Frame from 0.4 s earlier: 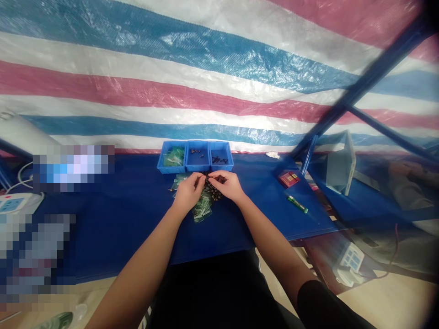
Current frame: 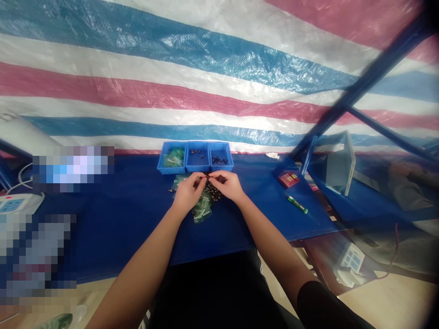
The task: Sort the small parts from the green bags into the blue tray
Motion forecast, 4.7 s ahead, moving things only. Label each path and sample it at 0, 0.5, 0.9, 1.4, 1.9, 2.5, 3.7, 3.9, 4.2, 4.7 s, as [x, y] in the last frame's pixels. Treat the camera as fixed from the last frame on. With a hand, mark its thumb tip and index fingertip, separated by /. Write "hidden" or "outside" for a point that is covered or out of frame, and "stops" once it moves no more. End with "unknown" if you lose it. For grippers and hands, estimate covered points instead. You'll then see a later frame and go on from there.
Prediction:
small black part: hidden hidden hidden hidden hidden hidden [221, 176] [218, 174] [211, 176] [207, 177]
right hand: [211, 179]/[209, 176] [211, 179]/[209, 175] [211, 179]/[210, 176] [211, 179]/[210, 176] [212, 179]/[210, 175] [213, 176]/[212, 173] [222, 178]/[218, 176] [220, 176]/[217, 175] [214, 178]/[212, 177] [211, 179]/[209, 176]

